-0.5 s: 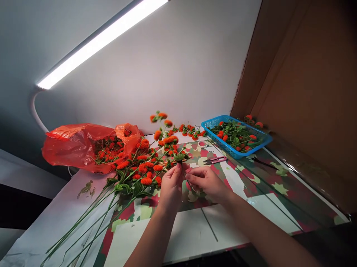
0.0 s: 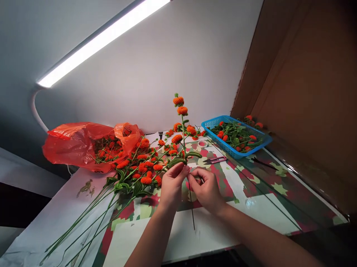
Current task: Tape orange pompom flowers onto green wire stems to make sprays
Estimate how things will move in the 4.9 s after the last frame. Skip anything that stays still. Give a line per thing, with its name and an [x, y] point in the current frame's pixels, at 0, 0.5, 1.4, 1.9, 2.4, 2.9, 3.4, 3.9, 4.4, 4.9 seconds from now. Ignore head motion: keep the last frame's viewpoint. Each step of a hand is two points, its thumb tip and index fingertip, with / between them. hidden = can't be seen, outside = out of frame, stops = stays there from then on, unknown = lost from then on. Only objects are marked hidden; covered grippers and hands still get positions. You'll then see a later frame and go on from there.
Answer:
orange pompom flower spray on green wire stem: [184, 147] [176, 145] [175, 146] [172, 144] [178, 145] [167, 144] [171, 142] [166, 138] [177, 142] [175, 138]
roll of green floral tape: [199, 182] [195, 187] [200, 182] [197, 189] [195, 192] [194, 192] [194, 193] [194, 196] [193, 197] [193, 194]
left hand: [189, 168]/[186, 165] [185, 166]/[185, 165] [187, 169]/[184, 168] [186, 169]/[185, 163] [188, 170]/[185, 163] [181, 166]/[177, 162] [185, 168]/[182, 164] [185, 169]/[185, 161] [185, 168]/[184, 164] [184, 168]/[181, 162]
right hand: [187, 174]/[193, 184] [187, 174]/[188, 183] [188, 175]/[193, 184] [187, 175]/[192, 186] [186, 177]/[192, 188] [186, 176]/[194, 189] [184, 180]/[186, 190] [184, 179]/[188, 190] [185, 180]/[189, 191] [184, 179]/[186, 187]

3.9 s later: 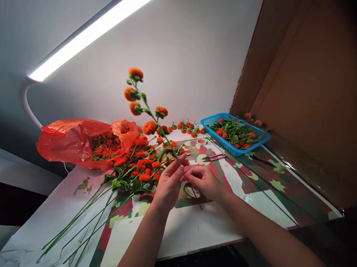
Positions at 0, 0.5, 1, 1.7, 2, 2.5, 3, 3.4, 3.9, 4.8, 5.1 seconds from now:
orange pompom flower spray on green wire stem: [164, 135] [176, 139] [174, 135] [166, 133] [156, 132] [164, 134] [159, 132] [162, 138] [160, 117] [179, 123] [186, 128]
roll of green floral tape: [192, 192] [192, 194] [192, 190] [190, 190] [191, 189] [198, 191] [195, 188] [195, 181] [194, 179] [195, 182] [196, 182]
left hand: [184, 166]/[184, 158] [183, 165]/[183, 161] [183, 165]/[179, 159] [181, 166]/[177, 158] [185, 167]/[181, 155] [184, 166]/[182, 156] [182, 163]/[183, 159] [181, 160]/[176, 157] [183, 150]/[183, 143] [185, 156]/[184, 145] [186, 156]/[184, 146]
right hand: [183, 176]/[187, 187] [184, 176]/[188, 187] [182, 176]/[185, 184] [183, 177]/[186, 183] [185, 173]/[186, 178] [187, 178]/[186, 179] [185, 176]/[187, 181] [185, 173]/[189, 181] [187, 164]/[185, 169] [184, 167]/[184, 172] [185, 168]/[185, 173]

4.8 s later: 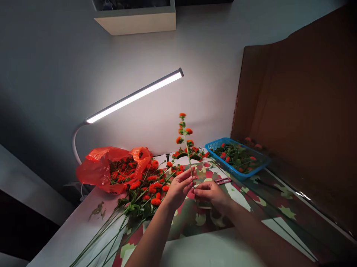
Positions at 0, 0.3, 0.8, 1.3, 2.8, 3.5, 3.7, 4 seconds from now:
orange pompom flower spray on green wire stem: [188, 150] [194, 154] [181, 151] [179, 149] [184, 144] [193, 145] [187, 144] [180, 147]

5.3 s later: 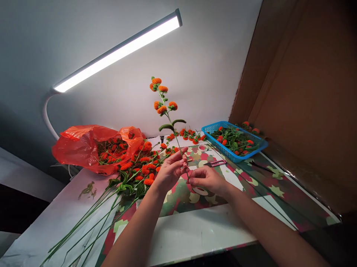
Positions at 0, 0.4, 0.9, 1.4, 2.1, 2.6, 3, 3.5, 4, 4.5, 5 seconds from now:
orange pompom flower spray on green wire stem: [171, 123] [171, 127] [178, 126] [182, 124] [186, 123] [184, 123] [166, 127] [173, 127] [184, 127] [175, 121] [163, 126]
roll of green floral tape: [200, 191] [197, 189] [194, 191] [196, 186] [200, 184] [199, 189] [200, 186] [201, 187] [199, 189] stops
left hand: [185, 161]/[186, 148] [189, 162]/[189, 153] [188, 163]/[188, 149] [189, 162]/[187, 154] [193, 166]/[189, 156] [191, 166]/[188, 156] [189, 163]/[187, 153] [190, 166]/[189, 153] [190, 167]/[188, 155] [189, 163]/[187, 155] [188, 162]/[189, 157]
right hand: [189, 181]/[191, 186] [189, 176]/[192, 182] [189, 178]/[191, 184] [190, 177]/[191, 183] [192, 177]/[193, 183] [188, 178]/[190, 182] [190, 175]/[191, 178] [189, 178]/[191, 182] stops

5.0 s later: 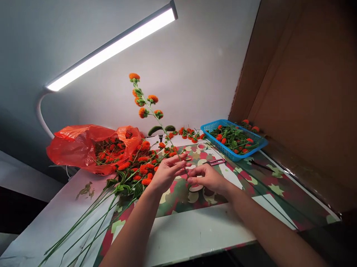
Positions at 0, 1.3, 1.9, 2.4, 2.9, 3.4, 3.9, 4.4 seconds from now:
orange pompom flower spray on green wire stem: [161, 125] [177, 125] [185, 130] [186, 127] [194, 126] [182, 121] [178, 128] [191, 162]
left hand: [186, 162]/[187, 156] [186, 161]/[185, 156] [187, 158]/[188, 157] [187, 160]/[187, 159] [189, 160]/[188, 160] [180, 157]/[182, 156] [185, 176]/[187, 173] [205, 250]/[203, 235]
right hand: [188, 181]/[189, 183] [188, 184]/[191, 187] [188, 186]/[191, 192] [185, 186]/[184, 190] [187, 183]/[188, 189] [183, 182]/[180, 172] [185, 216]/[185, 224] outside

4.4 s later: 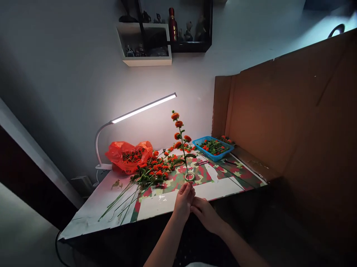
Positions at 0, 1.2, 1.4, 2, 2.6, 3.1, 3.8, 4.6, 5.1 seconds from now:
orange pompom flower spray on green wire stem: [184, 152] [185, 146] [184, 145] [189, 143] [186, 144] [183, 145] [179, 144] [183, 144] [192, 142]
left hand: [191, 184]/[191, 184] [189, 161]/[187, 160] [189, 161]/[187, 161] [182, 154]/[181, 145] [187, 146]/[185, 142] [184, 149]/[181, 144] [179, 150]/[176, 143] [172, 145]/[182, 143] [193, 181]/[194, 178]
right hand: [191, 206]/[192, 212] [188, 187]/[191, 193] [189, 187]/[191, 193] [190, 184]/[191, 191] [189, 186]/[190, 192] [190, 187]/[191, 193] [190, 187]/[191, 193] [190, 186]/[189, 191] [189, 188]/[186, 192]

